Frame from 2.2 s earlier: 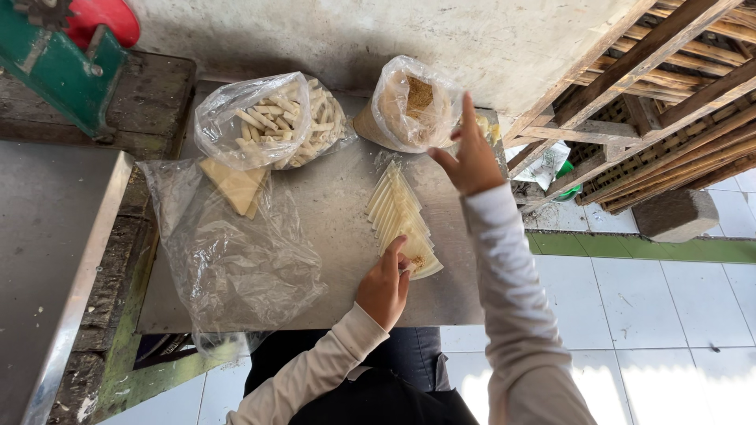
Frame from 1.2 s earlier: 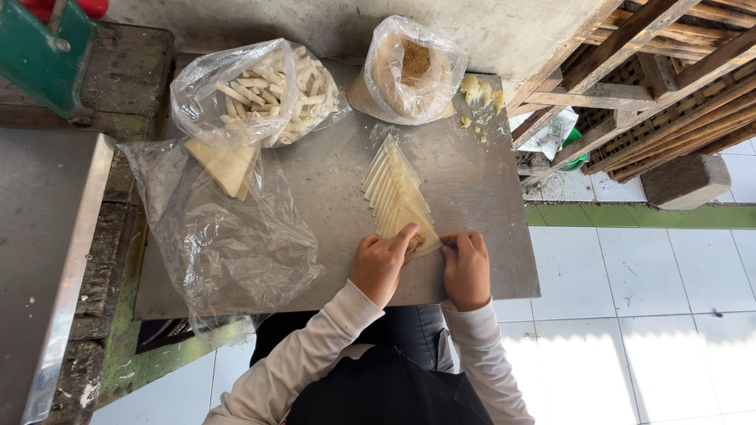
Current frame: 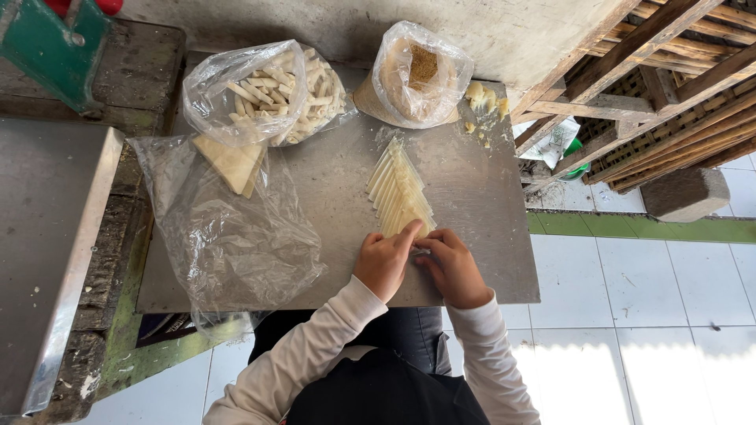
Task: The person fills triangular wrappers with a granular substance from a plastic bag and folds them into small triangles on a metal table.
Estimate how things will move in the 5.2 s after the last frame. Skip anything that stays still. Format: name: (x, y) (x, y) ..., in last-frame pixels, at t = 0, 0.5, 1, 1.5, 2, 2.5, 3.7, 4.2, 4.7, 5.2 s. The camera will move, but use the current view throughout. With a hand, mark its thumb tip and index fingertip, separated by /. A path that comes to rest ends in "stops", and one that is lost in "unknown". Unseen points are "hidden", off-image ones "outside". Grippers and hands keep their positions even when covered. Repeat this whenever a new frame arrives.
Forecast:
triangular pastry wrapper: (417, 248) (415, 242) (410, 234) (408, 228) (407, 225) (401, 223) (378, 125) hidden hidden hidden
left hand: (406, 249)/(417, 220) (408, 244)/(414, 220) (410, 234)/(406, 216) (407, 227)/(401, 211) (405, 230)/(403, 209) (407, 233)/(395, 200) (396, 237)/(382, 203) (394, 238)/(383, 207) stops
right hand: (422, 257)/(419, 243) (424, 244)/(422, 237) (417, 237)/(421, 230) (415, 230)/(417, 223) (415, 225)/(416, 218) (413, 223)/(414, 215) (383, 120)/(382, 119) (456, 57)/(480, 45) (441, 58)/(434, 57) (455, 58)/(449, 58)

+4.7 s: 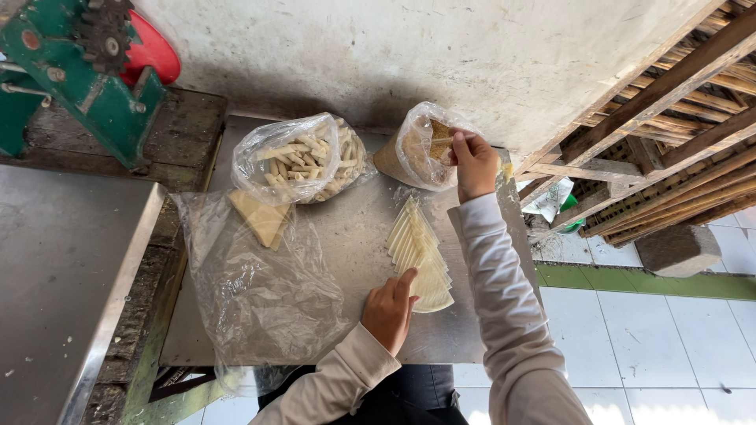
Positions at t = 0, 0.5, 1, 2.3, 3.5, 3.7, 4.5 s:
small clear plastic spoon: (442, 141) (450, 142) (454, 144) (478, 273) hidden hidden hidden
left hand: (419, 298)/(414, 271) (415, 298)/(410, 270) (415, 302)/(408, 268) (419, 298)/(413, 267) (425, 302)/(425, 275) (424, 301)/(425, 277) (420, 299)/(431, 280)
right hand: (457, 134)/(451, 132) (470, 134)/(464, 134) (488, 139)/(475, 138) (505, 273)/(496, 267) (450, 307)/(452, 302) (447, 304)/(449, 298) (431, 304)/(426, 296)

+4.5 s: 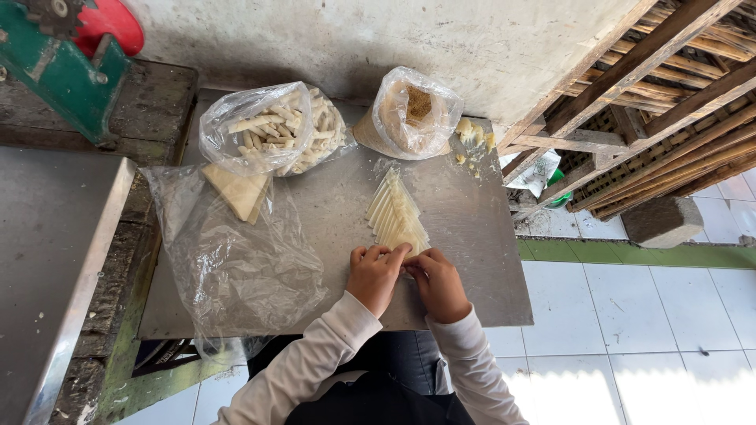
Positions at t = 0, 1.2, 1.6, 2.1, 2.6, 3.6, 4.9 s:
triangular pastry wrapper: (408, 259) (406, 253) (403, 248) (403, 245) (402, 245) (407, 209) hidden
left hand: (399, 266)/(409, 246) (399, 251)/(403, 240) (402, 251)/(398, 235) (401, 246)/(398, 230) (401, 249)/(399, 235) (388, 270)/(375, 236) (388, 265)/(380, 245)
right hand: (410, 270)/(405, 262) (410, 257)/(415, 251) (409, 251)/(417, 247) (411, 245)/(415, 240) (409, 249)/(414, 243) (399, 216)/(401, 211) (364, 93)/(371, 78)

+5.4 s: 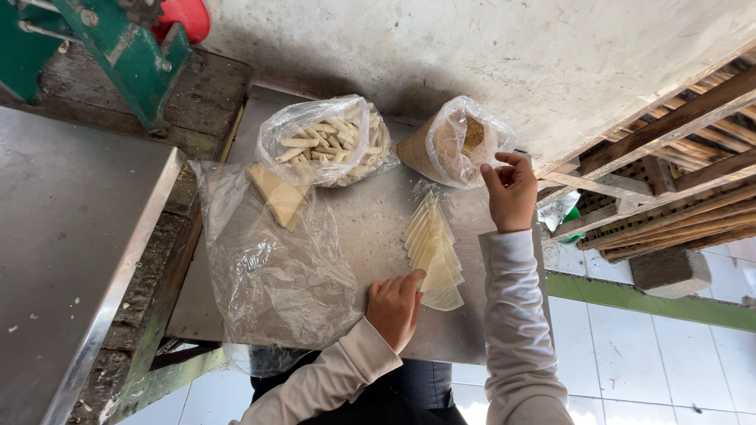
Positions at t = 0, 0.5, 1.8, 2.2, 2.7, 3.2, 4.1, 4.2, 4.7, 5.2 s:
small clear plastic spoon: (486, 163) (483, 145) (453, 291) (460, 307) (524, 242) hidden hidden hidden hidden hidden
left hand: (421, 296)/(422, 275) (422, 300)/(422, 276) (421, 301)/(418, 272) (421, 299)/(419, 271) (423, 299)/(426, 273) (429, 301)/(433, 270) (430, 299)/(439, 275) (430, 299)/(439, 275) (432, 300)/(441, 276) (431, 304)/(444, 288)
right hand: (484, 166)/(498, 158) (509, 139)/(496, 139) (490, 294)/(474, 292) (492, 316)/(483, 314) (562, 246)/(545, 240) (492, 242)/(501, 232) (461, 307)/(465, 306) (457, 307)/(464, 304) (449, 306)/(452, 295) (441, 311)/(439, 297)

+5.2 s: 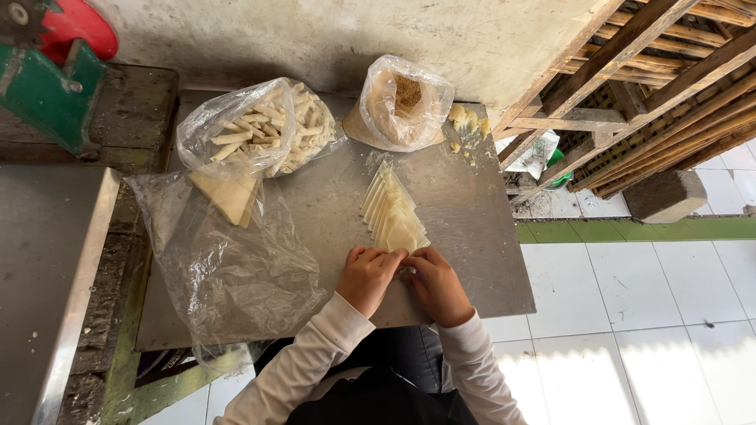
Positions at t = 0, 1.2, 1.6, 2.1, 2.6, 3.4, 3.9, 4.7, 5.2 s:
triangular pastry wrapper: (404, 262) (396, 249) (399, 252) (404, 249) (401, 246) (405, 244) (396, 229) (331, 141) hidden
left hand: (395, 268)/(402, 250) (387, 257)/(394, 247) (395, 256)/(396, 245) (395, 246)/(401, 235) (397, 245)/(396, 232) (396, 242)/(400, 233) (391, 235)/(369, 204) (384, 262)/(378, 239) (362, 265)/(354, 244)
right hand: (407, 274)/(403, 260) (404, 264)/(404, 252) (406, 259)/(408, 253) (411, 251)/(414, 246) (409, 246)/(411, 242) (410, 245)/(410, 240) (396, 213)/(408, 204) (327, 136)/(326, 142) (408, 131)/(400, 137)

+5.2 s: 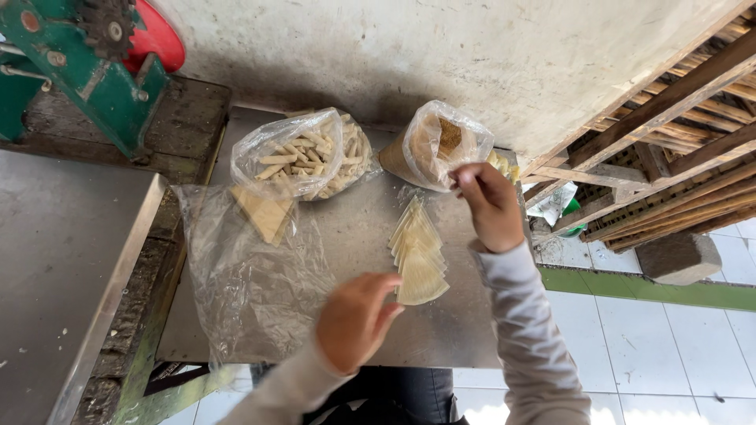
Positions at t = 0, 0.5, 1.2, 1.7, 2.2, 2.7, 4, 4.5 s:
small clear plastic spoon: hidden hidden (470, 144) (471, 152) (476, 228) (442, 288) hidden hidden
plastic bag of rolled snacks: (302, 155) (323, 153) (319, 159) stops
left hand: (405, 301)/(400, 279) (310, 111)/(303, 98) (419, 308)/(414, 277) (415, 306)/(411, 276) (410, 302)/(406, 279) (411, 307)/(409, 281) (409, 303)/(411, 277) (425, 301)/(428, 280)
right hand: (464, 177)/(454, 180) (503, 228)/(499, 224) (491, 148)/(484, 143) (502, 151)/(488, 150) (525, 229)/(509, 231) (475, 284)/(462, 282) (462, 277)/(464, 271) (454, 301)/(457, 292)

